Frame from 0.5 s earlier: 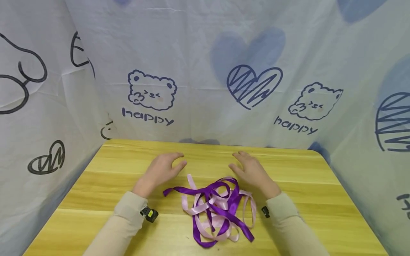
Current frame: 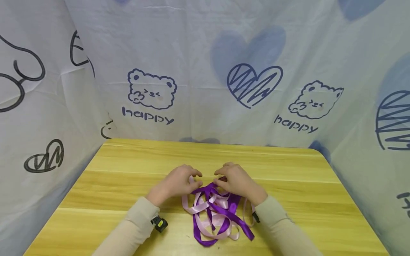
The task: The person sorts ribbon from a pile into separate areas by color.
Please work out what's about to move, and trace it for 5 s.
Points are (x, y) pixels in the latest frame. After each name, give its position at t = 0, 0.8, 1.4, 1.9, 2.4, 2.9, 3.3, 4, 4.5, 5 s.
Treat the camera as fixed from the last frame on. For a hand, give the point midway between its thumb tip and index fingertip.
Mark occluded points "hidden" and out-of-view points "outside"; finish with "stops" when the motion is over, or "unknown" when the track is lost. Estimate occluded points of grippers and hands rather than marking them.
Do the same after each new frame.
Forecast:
dark purple satin ribbon: (209, 189) (209, 189) (209, 184) (208, 177) (212, 171) (217, 160) (216, 158) (213, 157) (209, 153) (208, 153)
left hand: (201, 177) (205, 191) (205, 183) (204, 179) (196, 178) (184, 165) (177, 162) (168, 164) (156, 155) (147, 154)
right hand: (213, 175) (210, 183) (208, 184) (207, 175) (212, 167) (224, 159) (232, 156) (245, 154) (256, 151) (265, 150)

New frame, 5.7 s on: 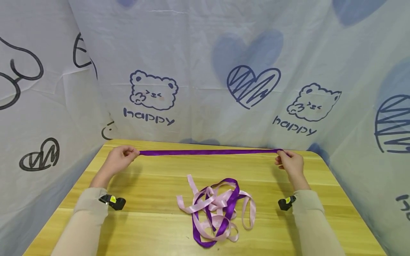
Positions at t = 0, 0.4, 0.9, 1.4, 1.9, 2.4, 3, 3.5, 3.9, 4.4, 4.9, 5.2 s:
dark purple satin ribbon: (222, 181) (222, 181) (222, 181) (222, 181) (222, 181) (222, 181) (222, 181) (222, 181) (221, 181) (215, 182) (214, 181) (213, 176)
left hand: (141, 152) (144, 148) (146, 146) (145, 150) (145, 151) (146, 146) (168, 151) (197, 166) (207, 176) (210, 183) (212, 185) (209, 179)
right hand: (273, 150) (270, 149) (266, 151) (265, 153) (267, 160) (269, 151) (239, 160) (221, 170) (217, 177) (215, 178) (214, 178) (214, 172)

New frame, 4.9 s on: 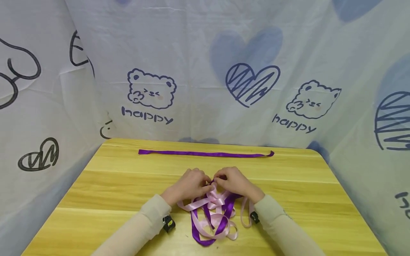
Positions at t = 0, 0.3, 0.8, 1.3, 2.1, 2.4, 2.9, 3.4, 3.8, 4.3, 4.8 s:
dark purple satin ribbon: (213, 180) (212, 175) (209, 168) (207, 164) (205, 162) (205, 160) (207, 157) stops
left hand: (210, 184) (208, 178) (196, 168) (185, 162) (171, 160) (167, 158) (164, 158) (165, 156) stops
right hand: (213, 177) (213, 172) (220, 169) (226, 166) (234, 164) (241, 161) (247, 158) stops

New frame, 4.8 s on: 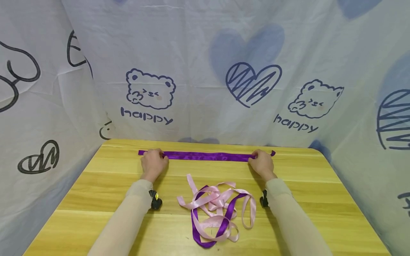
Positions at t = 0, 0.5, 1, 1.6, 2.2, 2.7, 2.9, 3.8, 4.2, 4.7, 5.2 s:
dark purple satin ribbon: (206, 245) (206, 245) (206, 245) (206, 245) (206, 245) (206, 245) (204, 242) (208, 227) (192, 200) (183, 177) (189, 176)
left hand: (166, 154) (170, 154) (196, 180) (201, 191) (199, 191) (201, 188) (201, 185) (196, 179) (185, 178) (176, 180) (170, 180)
right hand: (248, 156) (241, 156) (211, 173) (204, 183) (203, 187) (205, 186) (207, 182) (210, 174) (218, 171) (227, 168) (236, 165)

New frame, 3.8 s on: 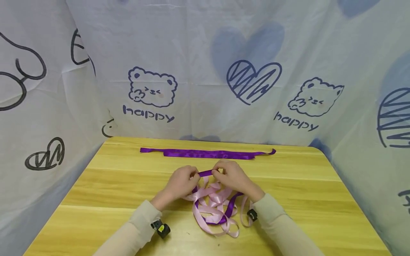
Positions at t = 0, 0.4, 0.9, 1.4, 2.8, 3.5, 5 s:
dark purple satin ribbon: (209, 222) (194, 196) (185, 174) (190, 173) (203, 162) (207, 159) (209, 159)
left hand: (197, 175) (186, 174) (177, 176) (171, 176) (164, 162) (158, 160) (163, 155)
right hand: (211, 171) (218, 168) (228, 165) (237, 162) (256, 157) (261, 158) (254, 158)

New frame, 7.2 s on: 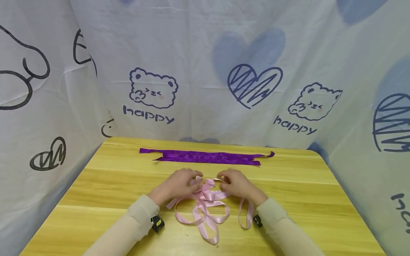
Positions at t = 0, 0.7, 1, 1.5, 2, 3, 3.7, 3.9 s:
light pink satin ribbon: (206, 186) (207, 195) (207, 195) (210, 194) (208, 191) (198, 178) (194, 166) (193, 164)
light pink satin ribbon: (190, 223) (193, 232) (190, 237) stops
light pink satin ribbon: (218, 196) (216, 207) stops
left hand: (201, 177) (202, 189) (202, 189) (209, 182) (212, 181) (195, 179) (189, 169) (188, 164)
right hand: (217, 179) (215, 194) (214, 194) (214, 185) (213, 178) (227, 167) (235, 165) (235, 165)

